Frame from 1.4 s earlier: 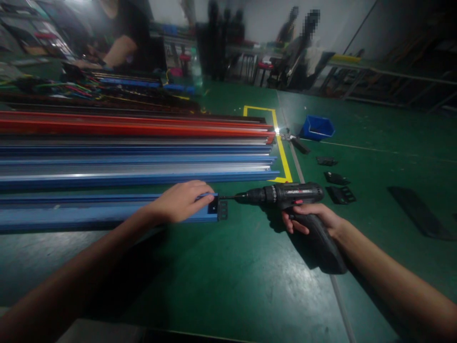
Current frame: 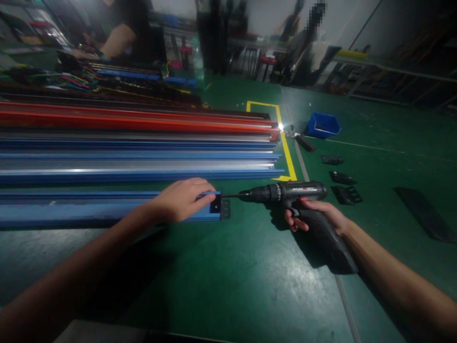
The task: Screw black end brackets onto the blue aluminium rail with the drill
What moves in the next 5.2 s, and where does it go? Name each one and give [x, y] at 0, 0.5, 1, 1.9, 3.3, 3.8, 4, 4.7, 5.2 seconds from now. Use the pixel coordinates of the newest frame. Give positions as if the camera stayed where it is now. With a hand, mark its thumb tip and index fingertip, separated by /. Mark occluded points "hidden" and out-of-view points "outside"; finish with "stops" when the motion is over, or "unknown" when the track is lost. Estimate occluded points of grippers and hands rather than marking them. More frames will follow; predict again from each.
blue aluminium rail with black end bracket: [109, 211] [111, 210] [113, 210] [120, 209] [119, 210] [121, 210] [122, 209] stops

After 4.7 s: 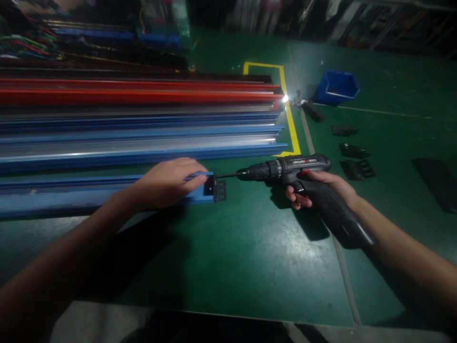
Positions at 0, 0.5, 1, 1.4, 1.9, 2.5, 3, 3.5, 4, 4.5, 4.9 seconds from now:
blue aluminium rail with black end bracket: [102, 195] [103, 196] [105, 195] [105, 195] [98, 195] [90, 198] [88, 197] [87, 197] [86, 196] [94, 195] [102, 197]
right hand: [307, 172]/[290, 187] [307, 171]/[289, 189] [306, 171]/[291, 187] [304, 171]/[290, 185] [310, 178]/[291, 182] [313, 182]/[291, 185] [317, 187]/[292, 191] [321, 191]/[293, 195] [318, 189]/[291, 195] [309, 190]/[295, 199] [310, 191]/[297, 200]

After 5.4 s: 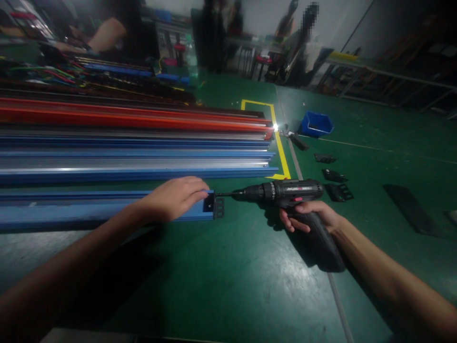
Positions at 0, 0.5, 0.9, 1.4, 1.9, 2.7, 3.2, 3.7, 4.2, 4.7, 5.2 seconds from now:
blue aluminium rail with black end bracket: [106, 210] [98, 211] [95, 211] [98, 211] [102, 211] [99, 212] [103, 211] stops

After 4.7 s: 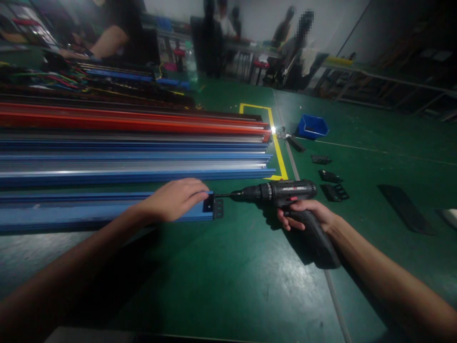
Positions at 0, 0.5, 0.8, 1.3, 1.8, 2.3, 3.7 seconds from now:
blue aluminium rail with black end bracket: [106, 212] [109, 211] [108, 211] [107, 211] [105, 211] [105, 211] [73, 215]

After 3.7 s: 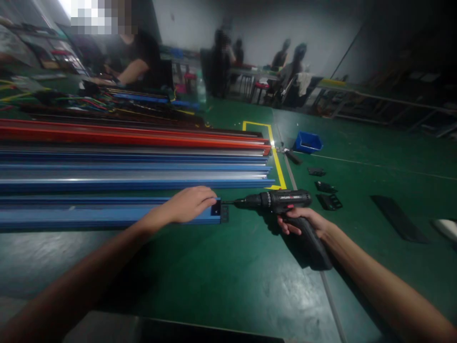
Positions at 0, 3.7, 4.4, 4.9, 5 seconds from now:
black cordless drill: [293, 210] [317, 213] [315, 217] [337, 224] [337, 224]
blue aluminium rail with black end bracket: [111, 213] [60, 213] [52, 213] [58, 224] [58, 224]
left hand: [216, 200]/[216, 204] [179, 225]/[164, 226] [202, 232]/[187, 232] [129, 189]/[133, 178] [113, 188]/[116, 179]
right hand: [288, 214]/[281, 222] [322, 226]/[313, 210] [326, 232]/[313, 212] [295, 198]/[288, 183] [274, 199]/[274, 176]

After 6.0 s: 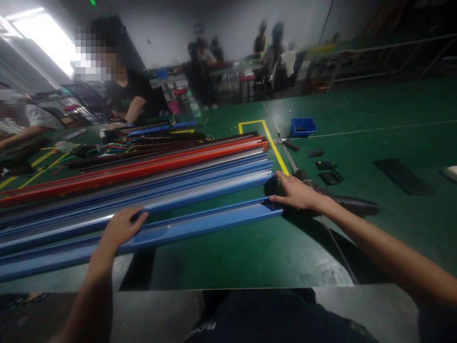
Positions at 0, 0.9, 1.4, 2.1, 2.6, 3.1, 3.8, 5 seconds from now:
blue aluminium rail: [138, 210] [143, 212] [145, 213] [135, 221] [146, 218] stops
blue aluminium rail: [140, 193] [140, 193] [140, 193] [140, 193] [140, 193] [140, 193] [147, 193] [159, 195]
left hand: [147, 214]/[144, 211] [141, 213]/[138, 217] [139, 213]/[136, 217] [139, 214]/[137, 218] [159, 195]/[156, 190] [165, 194]/[163, 189] [164, 194]/[160, 190] [159, 195]/[157, 196]
right hand: [269, 198]/[273, 171] [270, 196]/[272, 175] [270, 196]/[273, 181] [272, 195]/[277, 187] [274, 197]/[277, 186] [274, 171]/[272, 164] [267, 163]/[264, 164] [269, 170]/[269, 171]

